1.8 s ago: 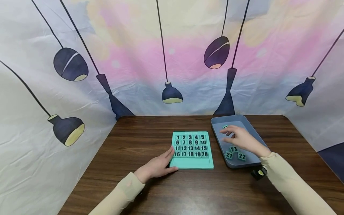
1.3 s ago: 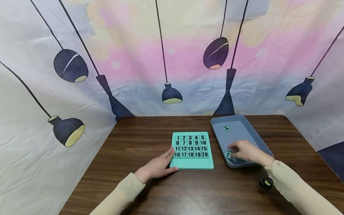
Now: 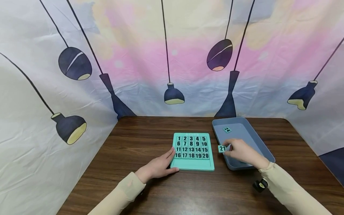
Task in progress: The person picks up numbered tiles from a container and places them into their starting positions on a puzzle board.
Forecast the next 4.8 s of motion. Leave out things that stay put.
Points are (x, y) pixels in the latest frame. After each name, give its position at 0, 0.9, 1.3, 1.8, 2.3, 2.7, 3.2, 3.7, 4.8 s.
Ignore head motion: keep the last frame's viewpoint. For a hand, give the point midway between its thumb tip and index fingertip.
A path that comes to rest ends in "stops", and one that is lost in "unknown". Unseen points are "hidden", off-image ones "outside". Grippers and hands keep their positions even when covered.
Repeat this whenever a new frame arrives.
mint green tile numbered 21: (222, 149) (192, 162) (182, 162) (177, 162) stops
right hand: (219, 150) (188, 164) (177, 163) (173, 163) (179, 158) (196, 146) (230, 148) (240, 161) (239, 160)

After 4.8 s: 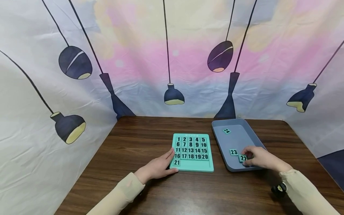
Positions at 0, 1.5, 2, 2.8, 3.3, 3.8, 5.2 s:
mint green tile numbered 22: (243, 159) (206, 154) (195, 161) (193, 162) (185, 162) stops
right hand: (238, 161) (201, 156) (190, 164) (189, 163) (183, 164) (179, 163) (223, 139)

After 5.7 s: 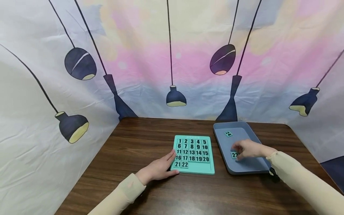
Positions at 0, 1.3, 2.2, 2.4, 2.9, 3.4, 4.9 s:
mint green tile numbered 23: (235, 155) (237, 139) (211, 154) (206, 158) (199, 166) (195, 165) (192, 166)
right hand: (230, 157) (233, 141) (207, 156) (202, 160) (195, 168) (190, 168) (209, 125)

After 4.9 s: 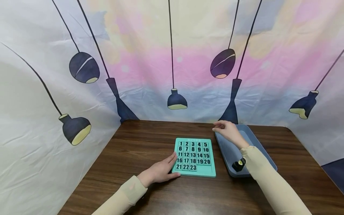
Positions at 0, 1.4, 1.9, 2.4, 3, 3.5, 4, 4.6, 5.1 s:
mint green tile numbered 24: hidden (228, 137) (230, 137) (232, 136) (227, 137) (219, 152) (212, 163) (207, 169) (201, 168)
right hand: (209, 127) (226, 136) (227, 138) (230, 134) (224, 135) (216, 150) (208, 161) (203, 167) (198, 167)

